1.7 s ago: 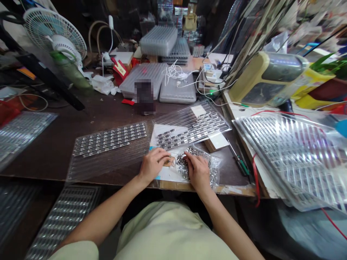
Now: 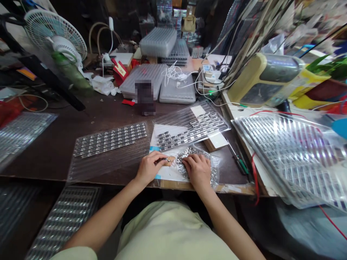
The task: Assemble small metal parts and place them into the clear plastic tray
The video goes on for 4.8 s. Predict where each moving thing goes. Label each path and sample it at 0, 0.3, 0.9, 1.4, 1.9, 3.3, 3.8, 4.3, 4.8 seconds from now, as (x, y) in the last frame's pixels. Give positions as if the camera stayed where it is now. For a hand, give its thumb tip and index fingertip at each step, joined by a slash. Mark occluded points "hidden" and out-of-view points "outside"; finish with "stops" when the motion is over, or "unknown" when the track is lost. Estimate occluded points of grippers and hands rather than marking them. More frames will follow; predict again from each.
small metal link piece: (164, 159) (167, 160) (162, 154) (171, 157) (174, 161) (135, 141) hidden hidden hidden
small metal link piece: hidden hidden hidden hidden hidden hidden (159, 135) (162, 151) (167, 160)
left hand: (167, 160)/(168, 157) (168, 161)/(169, 159) (163, 155)/(165, 153) (172, 159)/(173, 156) (175, 162)/(176, 159) (136, 140)/(136, 140) (160, 133)/(159, 135) (162, 153)/(165, 150) (168, 161)/(170, 158)
right hand: (183, 160)/(183, 160) (187, 160)/(185, 159) (167, 160)/(168, 161) (182, 160)/(183, 157) (184, 159)/(182, 157) (168, 160)/(168, 161) (167, 160)/(166, 160) (184, 161)/(185, 159) (187, 159)/(184, 158)

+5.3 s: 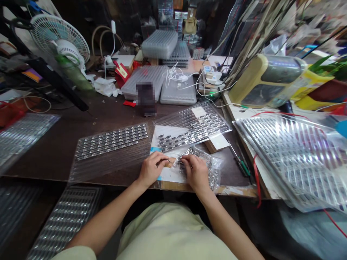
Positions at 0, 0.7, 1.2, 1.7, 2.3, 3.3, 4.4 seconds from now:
small metal link piece: (168, 160) (164, 155) (174, 160) (175, 161) (140, 141) hidden hidden
left hand: (167, 160)/(169, 159) (165, 157)/(167, 155) (175, 162)/(177, 160) (176, 164)/(178, 163) (140, 140)/(141, 139) (166, 160)/(167, 158) (165, 158)/(167, 156)
right hand: (182, 159)/(180, 159) (183, 163)/(186, 155) (188, 157)/(186, 155) (190, 157)/(187, 154) (168, 161)/(167, 161) (188, 159)/(186, 158) (167, 161)/(166, 160)

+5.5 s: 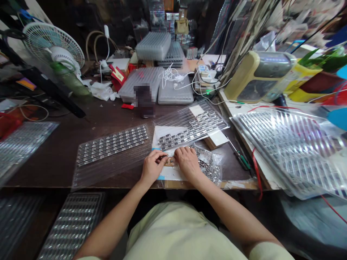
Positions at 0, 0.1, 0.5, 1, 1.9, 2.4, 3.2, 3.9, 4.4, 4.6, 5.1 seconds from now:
small metal link piece: (165, 156) (164, 157) (166, 158) (163, 157) (177, 161) (174, 159) hidden hidden hidden hidden hidden
small metal link piece: hidden hidden hidden hidden hidden hidden hidden (164, 138) (166, 157) (170, 161) (171, 161)
left hand: (167, 157)/(168, 156) (166, 157)/(167, 155) (167, 158)/(167, 156) (165, 157)/(166, 155) (177, 161)/(179, 159) (174, 158)/(175, 156) (150, 139)/(150, 138) (165, 138)/(163, 140) (166, 159)/(168, 157) (171, 161)/(172, 159) (172, 161)/(173, 160)
right hand: (177, 154)/(177, 155) (179, 155)/(178, 155) (170, 160)/(170, 160) (182, 159)/(183, 153) (188, 159)/(185, 159) (186, 159)/(183, 157) (180, 160)/(179, 156) (190, 157)/(189, 159) (190, 158)/(185, 156) stops

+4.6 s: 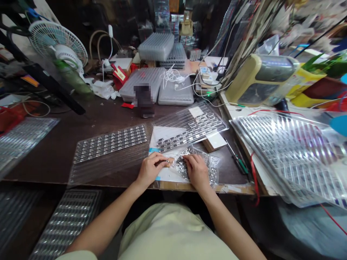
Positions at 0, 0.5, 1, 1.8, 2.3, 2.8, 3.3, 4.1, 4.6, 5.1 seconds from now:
small metal link piece: (166, 161) (167, 161) (162, 155) (173, 158) (173, 161) (173, 161) (128, 148) stops
small metal link piece: hidden hidden hidden hidden hidden hidden hidden (158, 153) (166, 161) (167, 161)
left hand: (167, 161)/(168, 159) (168, 162)/(170, 161) (163, 156)/(164, 156) (174, 161)/(175, 158) (174, 161)/(175, 161) (174, 163)/(176, 162) (132, 146)/(133, 145) (159, 155)/(162, 152) (167, 161)/(169, 159) (168, 162)/(170, 160)
right hand: (186, 159)/(182, 157) (187, 159)/(182, 158) (165, 161)/(165, 160) (186, 157)/(182, 154) (185, 158)/(183, 158) (186, 158)/(182, 157) (167, 161)/(167, 161) (186, 159)/(185, 157) (188, 157)/(186, 157) (186, 157)/(181, 155)

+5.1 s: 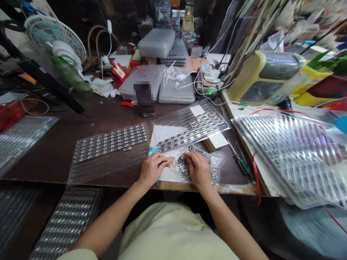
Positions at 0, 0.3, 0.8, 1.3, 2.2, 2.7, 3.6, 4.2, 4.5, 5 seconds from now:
small metal link piece: (167, 161) (163, 155) (162, 156) (174, 158) (141, 143) hidden hidden hidden hidden hidden
small metal link piece: hidden hidden hidden hidden hidden (160, 143) (164, 159) (168, 160) (162, 156) (162, 155)
left hand: (168, 162)/(171, 160) (163, 157)/(165, 155) (164, 157)/(165, 155) (175, 160)/(176, 158) (143, 143)/(143, 142) (161, 142)/(160, 143) (165, 160)/(167, 158) (169, 162)/(170, 160) (163, 157)/(164, 155) (164, 157)/(165, 156)
right hand: (187, 157)/(182, 155) (167, 160)/(167, 160) (182, 160)/(182, 156) (189, 159)/(185, 158) (171, 162)/(172, 163) (168, 161)/(166, 160) (187, 157)/(184, 156) (186, 158)/(182, 157) (167, 161)/(169, 161) (181, 160)/(180, 155)

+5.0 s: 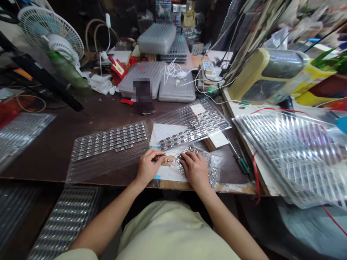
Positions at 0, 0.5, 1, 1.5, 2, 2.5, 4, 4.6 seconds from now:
small metal link piece: (163, 155) (174, 157) (174, 159) (140, 142) hidden hidden hidden hidden
small metal link piece: hidden hidden hidden hidden (161, 141) (156, 151) (164, 154) (175, 159)
left hand: (165, 156)/(166, 155) (173, 159)/(175, 156) (175, 161)/(177, 160) (141, 142)/(141, 141) (163, 141)/(162, 141) (157, 154)/(159, 150) (164, 155)/(165, 154) (176, 161)/(177, 158)
right hand: (182, 159)/(181, 154) (188, 157)/(185, 155) (187, 158)/(183, 155) (168, 160)/(169, 160) (178, 158)/(177, 153) (183, 158)/(183, 160) (179, 161)/(178, 156) (184, 159)/(183, 160)

